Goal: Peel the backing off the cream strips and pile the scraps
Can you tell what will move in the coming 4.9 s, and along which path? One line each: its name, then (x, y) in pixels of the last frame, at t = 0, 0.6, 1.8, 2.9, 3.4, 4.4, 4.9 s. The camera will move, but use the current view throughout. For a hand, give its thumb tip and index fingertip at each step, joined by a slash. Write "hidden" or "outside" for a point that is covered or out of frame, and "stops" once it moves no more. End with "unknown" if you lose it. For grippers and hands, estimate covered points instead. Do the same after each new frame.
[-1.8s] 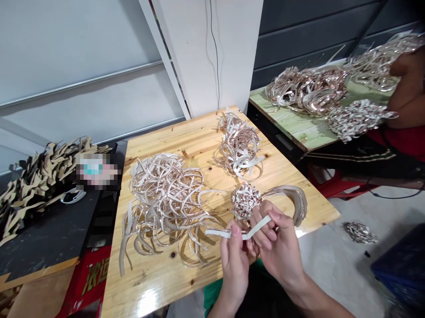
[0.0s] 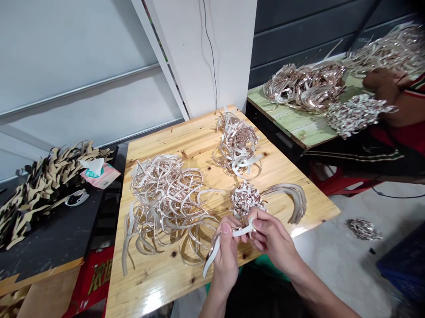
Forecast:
cream strip with metallic edge: (226, 234) (225, 232) (225, 235) (223, 234) (218, 236) (203, 224) (211, 225)
curled backing scrap: (252, 224) (257, 213) (250, 227) (256, 222) (240, 240) (246, 211) hidden
left hand: (224, 222)/(239, 241) (213, 223)/(229, 240) (233, 225)/(244, 236) (227, 226)/(236, 233) (228, 232)/(232, 235) (204, 223)/(204, 240) (234, 228)/(234, 255)
right hand: (248, 218)/(251, 232) (257, 209)/(256, 222) (247, 215)/(250, 234) (256, 210)/(256, 225) (239, 228)/(244, 245) (246, 207)/(262, 223) (310, 198)/(316, 210)

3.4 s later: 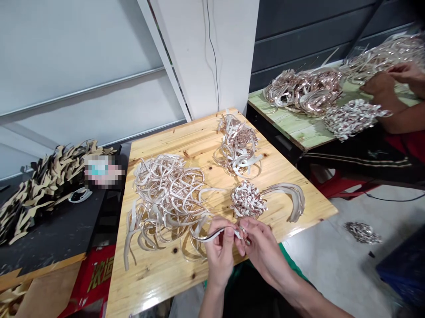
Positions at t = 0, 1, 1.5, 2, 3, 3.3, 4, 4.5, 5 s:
cream strip with metallic edge: (219, 232) (204, 221) (212, 222) (212, 222) (212, 222) (212, 222) (212, 222) hidden hidden
cream strip with metallic edge: hidden hidden hidden (299, 191) (297, 195) (299, 178) (306, 214) (249, 273) (227, 316)
curled backing scrap: (240, 233) (246, 208) hidden hidden hidden hidden hidden hidden hidden
left hand: (229, 226)/(232, 230) (205, 218)/(205, 236) (235, 222)/(235, 249) (263, 229)/(262, 254) (272, 240)/(273, 264) (298, 236)/(299, 251) (300, 211)/(303, 226) (261, 267)/(265, 274) (240, 279)/(246, 279)
right hand: (240, 222)/(244, 238) (246, 205)/(261, 220) (308, 197)/(314, 208) (306, 198)/(306, 207) (302, 199)/(309, 205) (308, 192)/(312, 201) (309, 217)/(314, 227) (290, 271)/(280, 267) (247, 289)/(247, 288)

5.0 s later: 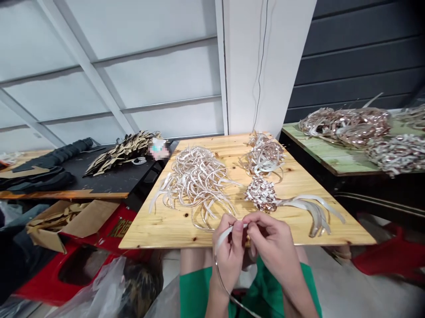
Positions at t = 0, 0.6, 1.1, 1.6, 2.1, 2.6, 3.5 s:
cream strip with metallic edge: (218, 243) (209, 226) (206, 223) (213, 220) (216, 217) (220, 220) (215, 227)
left hand: (237, 220)/(241, 236) (229, 211)/(231, 222) (225, 210)/(228, 214) (228, 208)/(231, 213) (227, 208)/(230, 205) (233, 210)/(235, 207) (227, 213)/(231, 217)
right hand: (240, 222)/(240, 229) (231, 213)/(233, 216) (229, 209)/(228, 210) (236, 212)/(233, 208) (233, 205)/(231, 204) (237, 207)/(237, 214) (234, 214)/(232, 221)

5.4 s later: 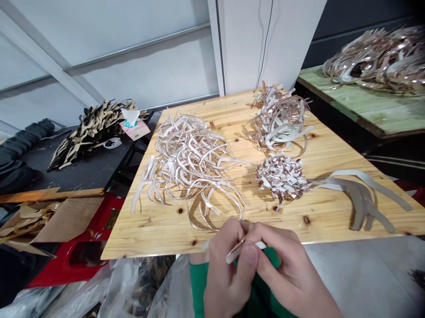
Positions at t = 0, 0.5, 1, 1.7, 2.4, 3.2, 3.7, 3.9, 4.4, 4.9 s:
cream strip with metallic edge: (236, 251) (244, 242) (246, 242) (257, 228) (222, 237) (229, 224) (222, 231) (222, 235) (222, 229) (229, 223)
curled backing scrap: hidden hidden hidden hidden hidden (256, 221) (245, 215) (245, 222) (252, 222) (275, 206)
left hand: (247, 244)/(249, 263) (236, 227)/(254, 257) (252, 237)/(255, 255) (247, 212)/(250, 245) (215, 241)/(231, 249) (223, 212)/(233, 239) (204, 226)/(221, 245) (211, 235)/(228, 247) (229, 222)/(245, 230) (234, 217)/(250, 231)
right hand: (245, 245)/(253, 264) (274, 226)/(277, 255) (291, 222)/(295, 258) (313, 202)/(320, 231) (239, 225)/(247, 246) (255, 208)/(266, 232) (241, 217)/(246, 232) (238, 222)/(246, 242) (247, 215)/(253, 239) (275, 199)/(281, 221)

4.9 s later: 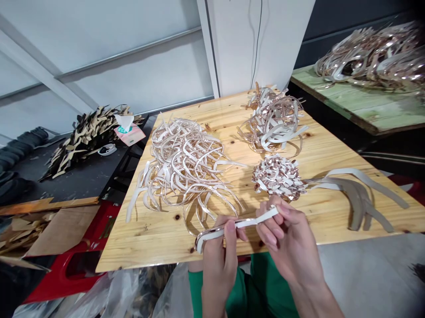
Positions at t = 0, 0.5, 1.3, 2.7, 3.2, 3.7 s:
cream strip with metallic edge: (226, 230) (223, 231) (228, 216) (213, 210) (229, 224) (230, 204)
curled backing scrap: (272, 211) (272, 207) (260, 207) (249, 276) (226, 275) (223, 272)
left hand: (230, 223)/(248, 237) (212, 226)/(233, 231) (234, 214)/(243, 215) (217, 204)/(217, 218) (228, 199)/(224, 214) (245, 203)/(244, 214)
right hand: (272, 203)/(279, 226) (279, 203)/(274, 217) (262, 205)/(259, 213) (256, 284)/(250, 280) (229, 281)/(222, 283) (226, 281)/(224, 272)

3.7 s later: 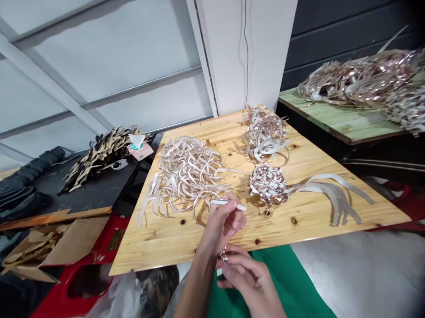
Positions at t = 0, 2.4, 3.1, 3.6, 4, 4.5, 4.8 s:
cream strip with metallic edge: hidden (349, 176) (247, 185) (211, 213) (213, 218) (237, 219) (241, 222)
right hand: (225, 266)/(224, 263) (381, 187)/(368, 189) (298, 202)/(280, 197) (242, 215)/(237, 219) (248, 213)/(242, 219) (253, 202)/(251, 205) (253, 203)/(253, 208)

